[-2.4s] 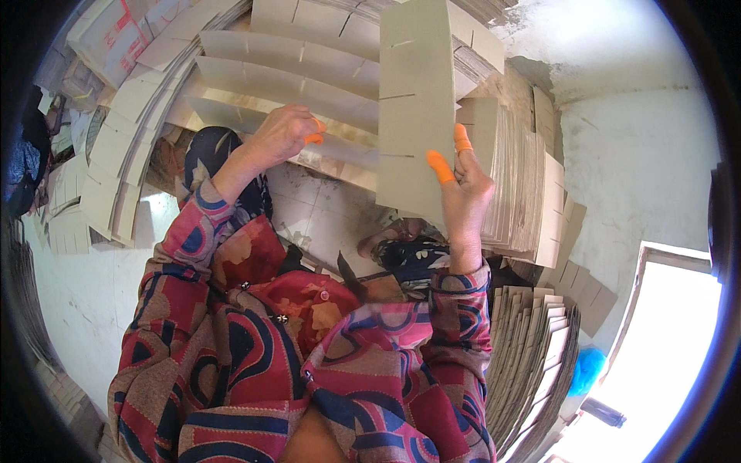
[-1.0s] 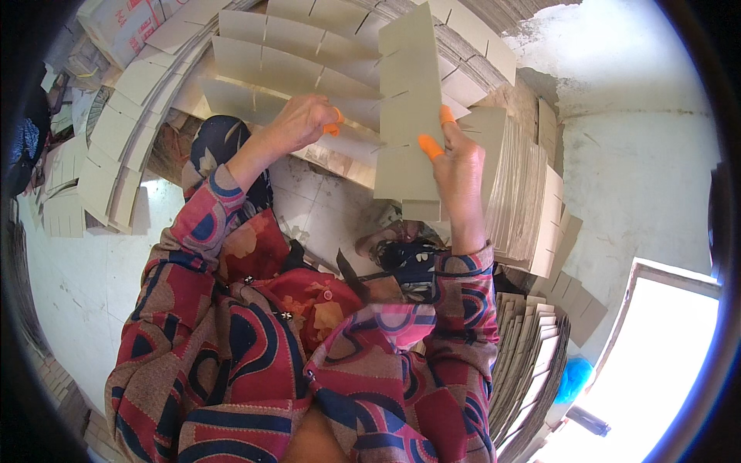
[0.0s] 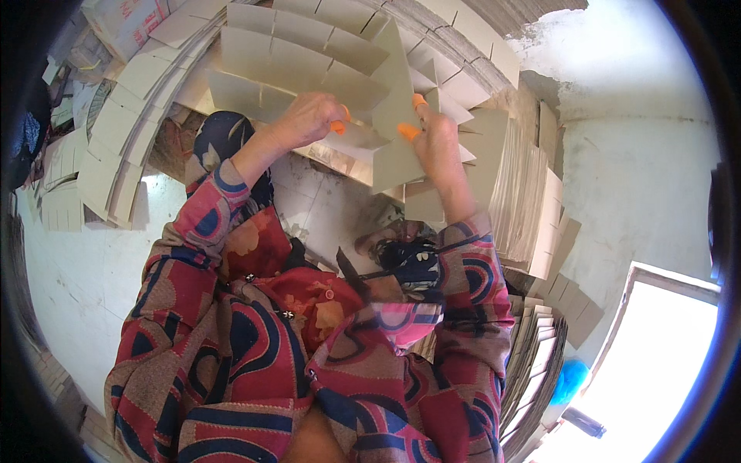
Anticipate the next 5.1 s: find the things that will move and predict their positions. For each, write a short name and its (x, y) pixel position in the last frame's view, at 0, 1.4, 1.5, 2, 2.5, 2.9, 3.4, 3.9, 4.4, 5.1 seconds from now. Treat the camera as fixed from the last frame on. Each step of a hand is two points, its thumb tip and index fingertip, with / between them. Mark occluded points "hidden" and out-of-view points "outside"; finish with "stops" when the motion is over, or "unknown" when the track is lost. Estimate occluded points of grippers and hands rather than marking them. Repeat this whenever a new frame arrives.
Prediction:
interlocked cardboard divider grid: (342, 93) (355, 111) (355, 111) (349, 111) (325, 92) (320, 87) (322, 84) (322, 85) (325, 90) (356, 105)
short slotted cardboard strip: (396, 106) (364, 181) stops
short slotted cardboard strip: (486, 162) (486, 162) (491, 177) (543, 162) (360, 81) (330, 75) (331, 75) (335, 74) (329, 84) (329, 102)
left hand: (339, 127)/(343, 122) (331, 128)/(335, 100) (322, 125)/(326, 97) (296, 118)/(300, 96) (296, 113)/(300, 108) (302, 110)/(304, 108) (301, 107)/(304, 107) (304, 107)/(306, 105) (303, 104)/(311, 101) (303, 108)/(306, 99)
right hand: (402, 127)/(413, 105) (489, 188)/(504, 186) (483, 195)/(499, 192) (521, 188)/(534, 190) (401, 100)/(428, 68) (378, 89)/(399, 55) (376, 89)/(395, 57) (367, 81)/(378, 53) (344, 83)/(354, 71) (492, 181)/(507, 183)

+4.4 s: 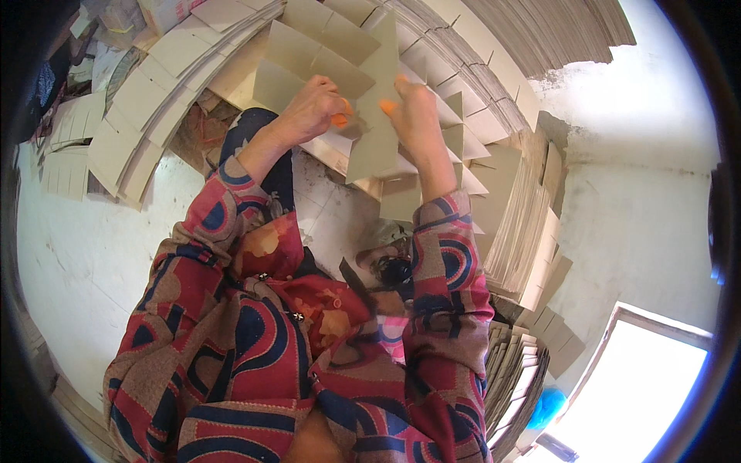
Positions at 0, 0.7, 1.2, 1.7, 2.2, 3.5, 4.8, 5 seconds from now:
interlocked cardboard divider grid: (364, 106) (392, 127) (391, 128) (389, 130) (394, 131) (340, 101) (373, 107) (378, 111)
short slotted cardboard strip: (377, 104) (367, 119) stops
short slotted cardboard strip: (494, 199) (494, 199) (497, 205) (502, 207) (512, 211) (344, 55) (319, 86) (320, 84)
left hand: (340, 116)/(349, 115) (340, 120)/(344, 111) (338, 118)/(342, 109) (337, 119)/(343, 108) (342, 121)/(350, 100) (306, 91)/(307, 84) (309, 93)/(322, 72) (301, 101)/(341, 72)
right hand: (385, 104)/(396, 94) (499, 215)/(512, 219) (491, 225)/(499, 235) (502, 228)/(506, 232) (510, 220)/(508, 231) (377, 60)/(394, 43) (354, 80)/(367, 74) (429, 130)/(448, 122)

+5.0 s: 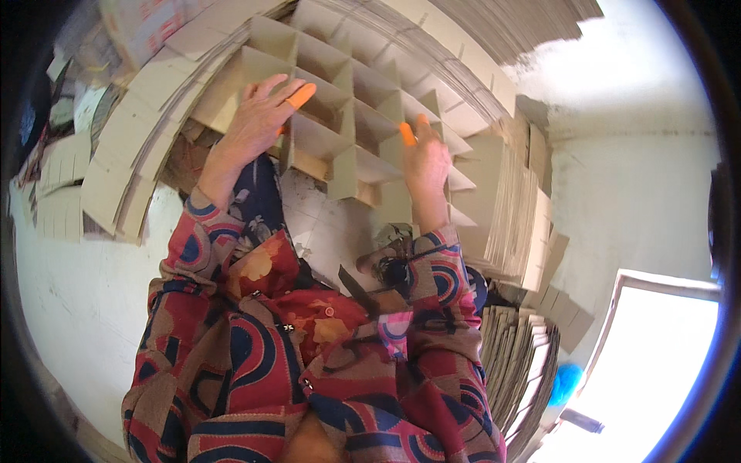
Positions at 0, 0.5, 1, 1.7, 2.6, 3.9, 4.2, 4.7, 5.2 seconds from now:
interlocked cardboard divider grid: (350, 119) (366, 132) (425, 122) (449, 117) (187, 45) (163, 63) stops
short slotted cardboard strip: (396, 133) (402, 152) hidden hidden hidden hidden hidden hidden hidden
short slotted cardboard strip: (289, 102) (289, 81) hidden hidden hidden hidden hidden hidden hidden
short slotted cardboard strip: (484, 191) (484, 191) (484, 191) (484, 191) (484, 191) (529, 164) (536, 144) (537, 161) (537, 155)
left hand: (275, 120)/(309, 87) (263, 102)/(306, 76) (345, 81)/(365, 68) (396, 132)/(418, 109) (170, 111)/(183, 62) (260, 107)/(244, 101) (382, 47)/(387, 32) (444, 62)/(449, 55) (459, 70)/(477, 68)
right hand: (404, 130)/(421, 119) (435, 176)/(438, 175) (558, 207)/(574, 185) (518, 154)/(497, 121) (471, 216)/(493, 207) (532, 189)/(546, 184) (526, 169)/(531, 166) (523, 175)/(524, 170) (515, 173)/(514, 165)

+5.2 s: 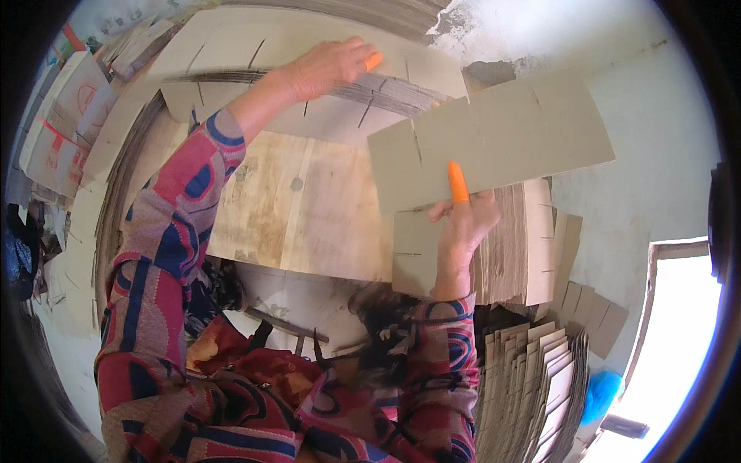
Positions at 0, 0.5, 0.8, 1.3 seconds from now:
short slotted cardboard strip: (491, 141) (494, 131) (496, 127) (493, 118)
long slotted cardboard strip: (307, 44) (293, 99) (300, 121) (315, 174)
left hand: (348, 72)/(370, 59) (340, 118)/(360, 99) (347, 156)/(363, 138) (387, 122)/(373, 76)
right hand: (460, 182)/(458, 169) (444, 190)/(449, 172) (442, 190)/(444, 169) (432, 193)/(433, 171)

